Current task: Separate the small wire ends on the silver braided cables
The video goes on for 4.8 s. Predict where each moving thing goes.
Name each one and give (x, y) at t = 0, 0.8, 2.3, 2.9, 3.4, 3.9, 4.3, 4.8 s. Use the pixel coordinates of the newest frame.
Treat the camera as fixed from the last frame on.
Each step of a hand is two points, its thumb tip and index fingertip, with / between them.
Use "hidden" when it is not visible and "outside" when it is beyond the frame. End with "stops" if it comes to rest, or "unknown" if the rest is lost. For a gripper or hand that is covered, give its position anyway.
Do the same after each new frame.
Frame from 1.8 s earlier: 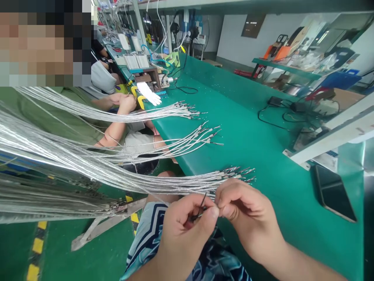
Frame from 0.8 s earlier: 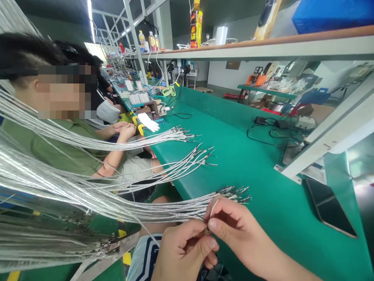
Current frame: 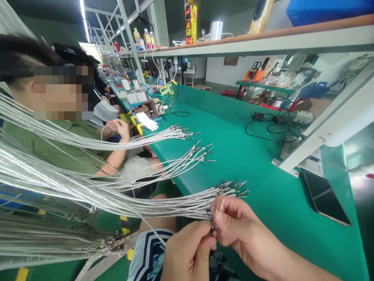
silver braided cable: (213, 229) (198, 225) (214, 205) (193, 130) hidden hidden hidden hidden
small bundle of silver braided cables: (158, 175) (158, 175) (158, 175) (158, 175) (158, 175) (145, 179) (150, 178) (158, 178)
left hand: (209, 236)/(215, 246) (199, 225)/(205, 242) (210, 199)/(212, 191) (199, 130)/(196, 126) (197, 160)/(200, 153) (186, 169)/(180, 158) (187, 170)/(182, 165) (192, 171)/(189, 164)
right hand: (213, 209)/(224, 226) (251, 167)/(258, 187) (197, 221)/(193, 199) (201, 223)/(193, 198) (198, 218)/(194, 197) (200, 218)/(194, 199) (201, 221)/(195, 199) (197, 222)/(194, 200)

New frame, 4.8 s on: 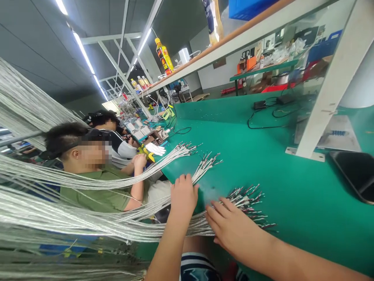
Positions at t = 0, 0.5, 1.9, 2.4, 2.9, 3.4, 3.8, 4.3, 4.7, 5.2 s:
silver braided cable: hidden hidden (208, 220) (208, 224) (214, 225) (209, 220) (213, 214) (213, 215) (213, 217) (211, 222)
left hand: (197, 186)/(194, 180) (213, 204)/(217, 205) (210, 224)/(216, 232) (208, 229)/(215, 228) (215, 228)/(218, 238) (211, 222)/(210, 242) (215, 222)/(221, 222) (212, 223)/(219, 224) (213, 225)/(219, 224) (216, 226)/(223, 230)
right hand: (211, 241)/(204, 217) (214, 248)/(209, 223) (213, 216)/(212, 224) (214, 217)/(217, 228) (219, 218)/(218, 224) (214, 213)/(215, 221) (217, 213)/(220, 219) (219, 217)/(218, 217) (217, 219)/(215, 217) (213, 221)/(215, 222)

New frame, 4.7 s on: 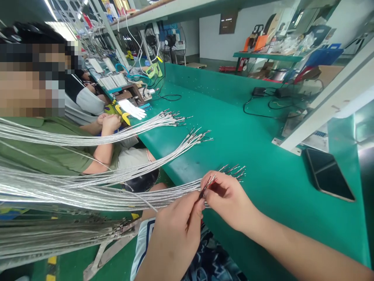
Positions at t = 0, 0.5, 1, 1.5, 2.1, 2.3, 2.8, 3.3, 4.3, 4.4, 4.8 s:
silver braided cable: (202, 194) (200, 199) (188, 199) (193, 197) (196, 201) (198, 203) (193, 204) (190, 200) (197, 199) (199, 200) (201, 197)
left hand: (199, 201)/(206, 200) (204, 203)/(210, 207) (193, 203)/(200, 209) (197, 200)/(203, 200) (193, 203)/(202, 198) (194, 206)/(202, 201) (192, 208)/(200, 210) (193, 202)/(199, 203) (199, 203)/(205, 213) (202, 203)/(207, 213) (201, 202)/(209, 210)
right hand: (206, 195)/(205, 194) (203, 198)/(206, 199) (217, 167)/(218, 169) (202, 185)/(204, 189) (205, 199)/(198, 203) (211, 203)/(204, 210) (221, 194)/(218, 200) (213, 182)/(211, 181) (206, 196)/(203, 199) (209, 193)/(211, 198) (218, 187)/(231, 194)

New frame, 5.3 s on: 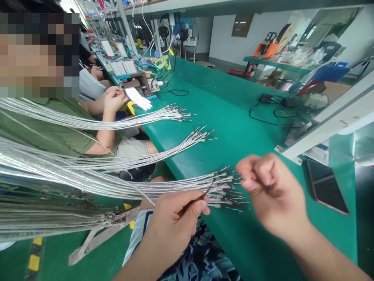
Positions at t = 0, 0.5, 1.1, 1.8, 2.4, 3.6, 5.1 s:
left hand: (204, 199)/(211, 207) (205, 198)/(210, 207) (208, 198)/(213, 206) (206, 197)/(211, 203) (206, 197)/(211, 213) (199, 199)/(203, 210) (211, 204)/(203, 216)
right hand: (242, 177)/(264, 185) (212, 188)/(217, 175) (223, 188)/(229, 184) (226, 188)/(216, 187) (222, 194)/(211, 193) (250, 181)/(267, 190) (204, 204)/(198, 200)

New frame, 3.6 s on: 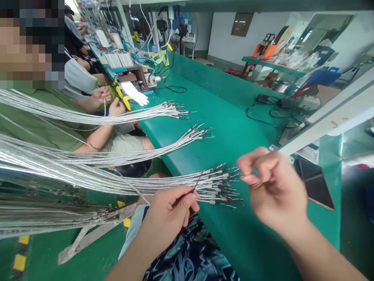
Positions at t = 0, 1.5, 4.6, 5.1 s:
silver braided cable: (193, 190) (197, 197) (208, 206) hidden
left hand: (195, 196)/(199, 207) (207, 200)/(199, 212) unknown
right hand: (246, 179)/(262, 186) (201, 199)/(195, 196) (222, 175)/(236, 212) (266, 140)/(268, 173)

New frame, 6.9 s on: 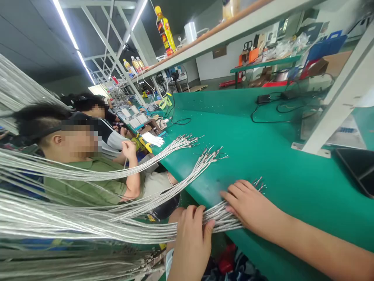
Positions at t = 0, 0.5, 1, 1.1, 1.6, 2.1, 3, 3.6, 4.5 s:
silver braided cable: hidden (210, 195) (233, 203) (231, 207) (228, 213) (235, 217) (237, 225) (235, 224) (228, 220)
left hand: (209, 219)/(208, 210) (204, 207)/(207, 208) (221, 222)/(215, 203) (235, 223)/(227, 204) (226, 211)/(228, 218) (235, 215)/(231, 222) (237, 221)/(235, 231) (234, 219)/(232, 230) (221, 221)/(227, 227)
right hand: (230, 209)/(224, 202) (241, 183)/(240, 169) (232, 200)/(230, 200) (234, 207)/(235, 208) (234, 208)/(236, 219) (237, 216)/(242, 219) (243, 222)/(251, 227) (240, 214)/(244, 217) (239, 225)/(240, 231)

